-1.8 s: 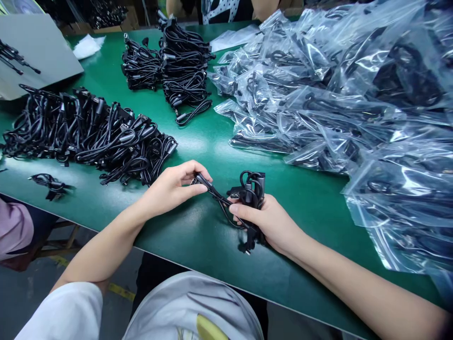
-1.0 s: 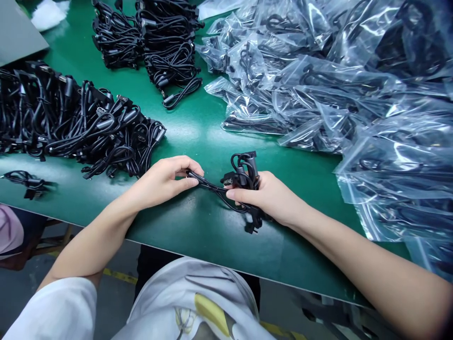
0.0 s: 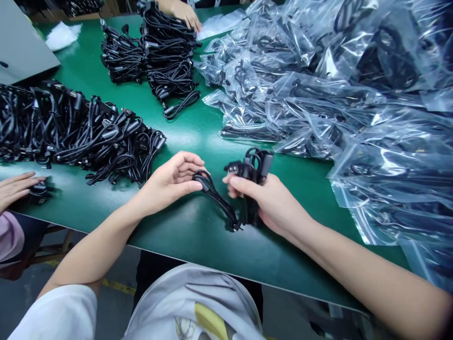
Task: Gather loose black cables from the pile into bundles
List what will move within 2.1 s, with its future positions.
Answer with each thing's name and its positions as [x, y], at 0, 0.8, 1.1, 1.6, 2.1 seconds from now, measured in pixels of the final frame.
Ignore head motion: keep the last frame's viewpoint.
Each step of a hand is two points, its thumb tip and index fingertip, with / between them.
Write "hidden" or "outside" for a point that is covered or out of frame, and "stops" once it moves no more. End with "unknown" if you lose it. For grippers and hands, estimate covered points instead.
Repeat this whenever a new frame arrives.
bunch of coiled black cables: [246, 184] [261, 167] [259, 165] [261, 167] [251, 174]
left hand: [205, 185]/[201, 166] [234, 205]/[224, 212] [228, 198]/[220, 211] [227, 199]/[222, 211] [239, 211]/[224, 196]
right hand: [222, 180]/[223, 184] [245, 158]/[241, 153] [246, 158]/[242, 153] [247, 160]/[244, 156] [237, 166]/[236, 160]

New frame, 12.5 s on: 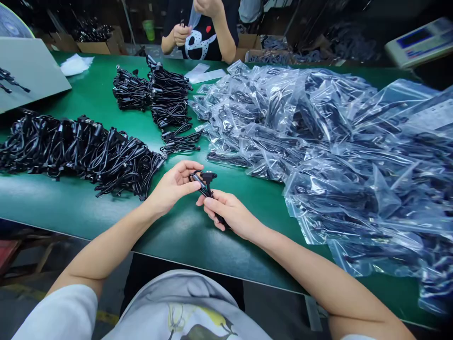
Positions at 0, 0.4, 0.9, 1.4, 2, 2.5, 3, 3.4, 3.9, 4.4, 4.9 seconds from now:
small bundle of black cables: [210, 196] [214, 202] [208, 198] [214, 196] [216, 190] [214, 189] [230, 174] [227, 176] [227, 197] [220, 202] [212, 207]
left hand: [205, 186]/[201, 169] [204, 174]/[208, 174] [202, 173]/[206, 174] [202, 177]/[198, 172] [208, 190]/[204, 186] [206, 188]/[204, 184] [217, 213]/[215, 210] [220, 210]/[213, 214] [165, 169]/[165, 160] [195, 192]/[192, 175] [199, 186]/[194, 178]
right hand: [201, 199]/[199, 206] [204, 199]/[199, 212] [207, 194]/[200, 205] [210, 196]/[207, 201] [214, 197]/[215, 200] [213, 195]/[214, 201] [229, 174]/[226, 174] [228, 178]/[224, 178] [213, 194]/[214, 193] [174, 198]/[161, 177] [202, 209]/[200, 209]

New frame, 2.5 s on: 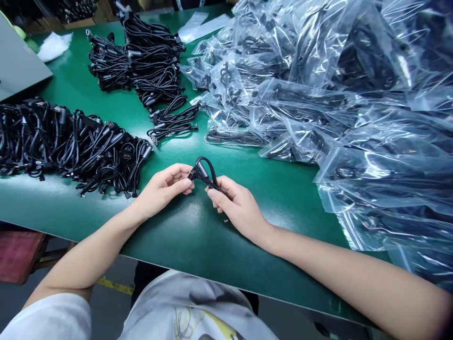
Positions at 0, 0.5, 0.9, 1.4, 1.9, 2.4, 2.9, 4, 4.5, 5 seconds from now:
small bundle of black cables: [210, 181] [230, 159] [226, 163] [227, 193] [215, 201] [202, 210] [207, 201] [207, 203] [205, 200] [220, 177]
left hand: [196, 181]/[196, 176] [214, 214]/[213, 207] [218, 209]/[210, 213] [149, 159]/[149, 148] [177, 190]/[177, 165] [180, 182]/[178, 169] [186, 185]/[179, 169] [175, 168]/[180, 166] [165, 157]/[182, 161] [204, 218]/[204, 197]
right hand: [208, 190]/[210, 197] [228, 160]/[224, 160] [224, 166]/[220, 165] [207, 190]/[210, 186] [149, 200]/[134, 172] [188, 213]/[190, 210] [193, 205]/[195, 203] [192, 207]/[197, 197] [193, 205]/[197, 200] [208, 185]/[202, 177]

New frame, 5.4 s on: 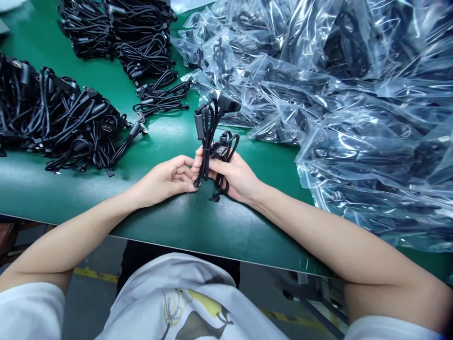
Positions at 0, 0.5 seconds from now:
left hand: [197, 189]/[196, 172] [189, 172]/[192, 162]

